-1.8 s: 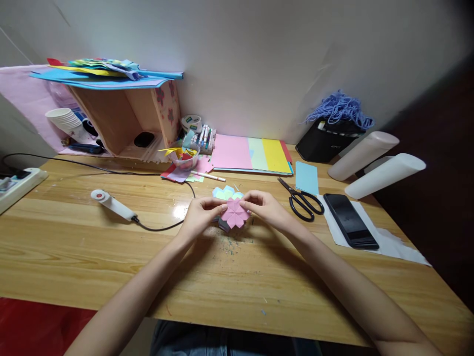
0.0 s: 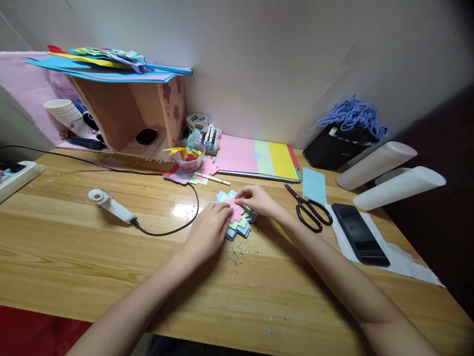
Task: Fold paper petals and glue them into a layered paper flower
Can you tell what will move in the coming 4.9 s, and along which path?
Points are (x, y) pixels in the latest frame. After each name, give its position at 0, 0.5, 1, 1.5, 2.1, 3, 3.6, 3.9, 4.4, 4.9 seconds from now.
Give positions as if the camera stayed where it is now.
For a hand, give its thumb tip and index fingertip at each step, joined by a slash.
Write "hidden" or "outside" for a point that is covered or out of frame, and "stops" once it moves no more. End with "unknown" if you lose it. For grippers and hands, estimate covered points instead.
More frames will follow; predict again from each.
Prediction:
small pink paper flower: (234, 209) (232, 209) (233, 209) (235, 213) (230, 209) (242, 207) (258, 203) (268, 199) (267, 203) hidden
layered pastel paper flower: (233, 216) (233, 214) (235, 215) (241, 224) (240, 212) (253, 206) (288, 204) (303, 196) (295, 192) (283, 225)
left hand: (230, 217)/(237, 214) (234, 225)/(242, 216) (239, 229)/(240, 219) (231, 218)/(236, 212) (226, 206)/(219, 193) (236, 213)/(236, 205) (254, 212)/(250, 214) (240, 207)/(240, 212) (236, 204)/(237, 200) (231, 200)/(233, 205)
right hand: (235, 202)/(235, 202) (237, 202)/(235, 203) (243, 208)/(239, 205) (243, 221)/(234, 216) (236, 217)/(231, 215) (253, 211)/(250, 204) (267, 213)/(264, 209) (275, 208)/(272, 205) (269, 209)/(270, 200) (281, 227)/(276, 223)

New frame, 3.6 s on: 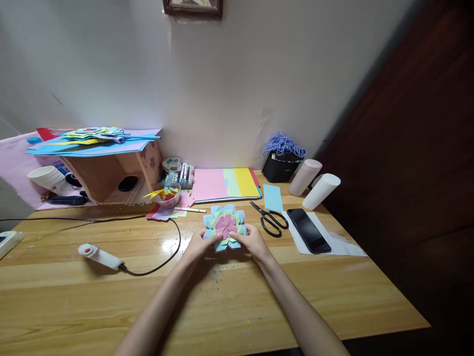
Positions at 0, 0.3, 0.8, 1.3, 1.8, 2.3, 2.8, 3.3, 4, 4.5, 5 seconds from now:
layered pastel paper flower: (225, 227) (233, 222) (232, 222) (230, 251) (225, 254) (226, 255) (226, 255) (224, 252) stops
left hand: (223, 234)/(222, 236) (211, 233)/(214, 236) (208, 231)/(210, 228) (203, 229)/(206, 233) (205, 235)/(206, 243) (202, 245)/(201, 249) (202, 244)/(199, 251) (202, 236)/(203, 244) (203, 238)/(205, 240) stops
right hand: (231, 233)/(232, 229) (238, 227)/(239, 225) (234, 230)/(235, 221) (239, 242)/(235, 240) (240, 244)/(230, 243) (240, 244)/(229, 245) (240, 243)/(229, 244) (237, 242)/(229, 241) (236, 244)/(228, 242) stops

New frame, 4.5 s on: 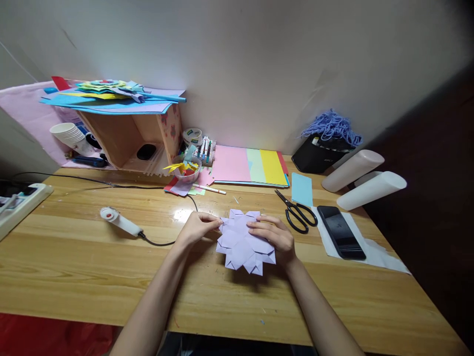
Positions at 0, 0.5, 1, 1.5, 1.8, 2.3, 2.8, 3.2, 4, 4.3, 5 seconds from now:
small pink paper flower: hidden hidden hidden hidden hidden (244, 215) (277, 177) (253, 154) (241, 163) stops
layered pastel paper flower: (245, 241) (244, 240) (244, 238) (240, 239) (259, 218) (244, 216) (275, 179) (252, 157) (240, 167) stops
left hand: (224, 222)/(223, 226) (223, 219)/(223, 222) (225, 217)/(224, 222) (221, 216)/(216, 225) (215, 203)/(220, 203) (229, 215)/(229, 219) (232, 218)/(226, 206) (232, 221)/(231, 221) (213, 204)/(238, 208) (211, 205)/(226, 205) (210, 210)/(214, 205)
right hand: (259, 236)/(251, 232) (258, 235)/(250, 230) (257, 235)/(248, 229) (257, 235)/(247, 229) (262, 221)/(262, 215) (249, 225)/(246, 217) (282, 184)/(278, 183) (258, 157)/(255, 157) (226, 218)/(225, 208) (245, 195)/(238, 195) (253, 176)/(254, 169)

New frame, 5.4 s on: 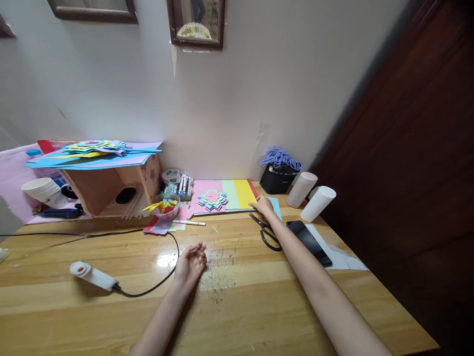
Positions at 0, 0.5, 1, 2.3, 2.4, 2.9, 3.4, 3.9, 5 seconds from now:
bright yellow paper sheet: (244, 193) (247, 193) (254, 188) (241, 266) (242, 266) (240, 267) (240, 270) (243, 267) (245, 204)
left hand: (198, 247)/(200, 243) (198, 247)/(199, 244) (195, 244)/(204, 246) (233, 245)/(238, 243) (233, 246)/(238, 241) (230, 246)/(236, 242) (239, 250)/(244, 253) (237, 248)/(237, 249) (164, 240)/(164, 230)
right hand: (250, 204)/(255, 201) (253, 203)/(254, 201) (265, 199)/(263, 198) (245, 242)/(233, 231) (245, 245)/(231, 231) (242, 250)/(226, 236) (240, 247)/(239, 245) (243, 245)/(241, 235) (178, 235)/(171, 234)

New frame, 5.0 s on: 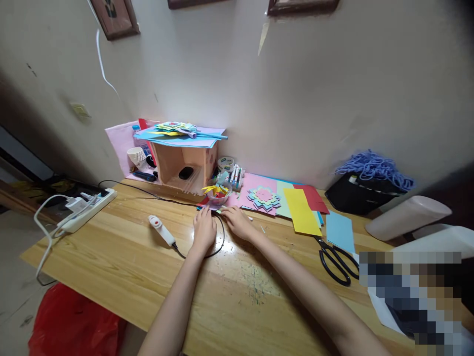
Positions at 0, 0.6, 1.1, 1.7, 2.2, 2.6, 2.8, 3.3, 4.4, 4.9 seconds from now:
pale yellow paper strip: hidden hidden hidden (221, 208) (268, 256) (288, 272) (284, 252) (270, 258) (268, 269) (268, 269)
left hand: (213, 219)/(214, 209) (214, 219)/(216, 206) (216, 220)/(217, 207) (216, 220)/(217, 207) (277, 248)/(273, 253) (302, 261)/(294, 266) (291, 255)/(284, 250) (276, 257)/(274, 238) (242, 232)/(243, 226) (241, 234)/(244, 228)
right hand: (227, 218)/(220, 215) (220, 212)/(220, 212) (221, 207)/(219, 208) (229, 204)/(227, 204) (282, 240)/(283, 245) (302, 251)/(299, 248) (308, 249)/(304, 252) (334, 246)/(333, 251) (264, 169)/(266, 172) (216, 164)/(223, 169)

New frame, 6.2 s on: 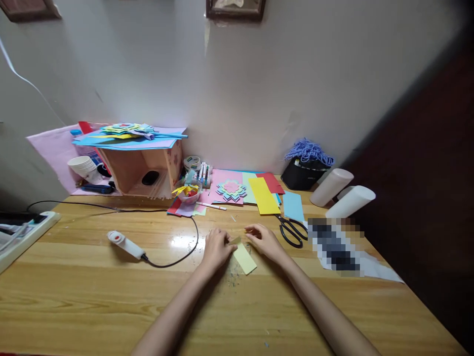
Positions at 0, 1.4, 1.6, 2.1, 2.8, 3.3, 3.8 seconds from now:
pale yellow paper strip: (243, 256) (255, 240) (255, 242) (260, 245) (257, 242) stops
left hand: (236, 246)/(230, 243) (254, 225)/(255, 231) (257, 231)/(258, 238) (261, 238)/(260, 243) (257, 235)/(258, 242) stops
right hand: (247, 234)/(244, 231) (258, 234)/(250, 226) (262, 230)/(257, 223) (260, 231)/(260, 234) stops

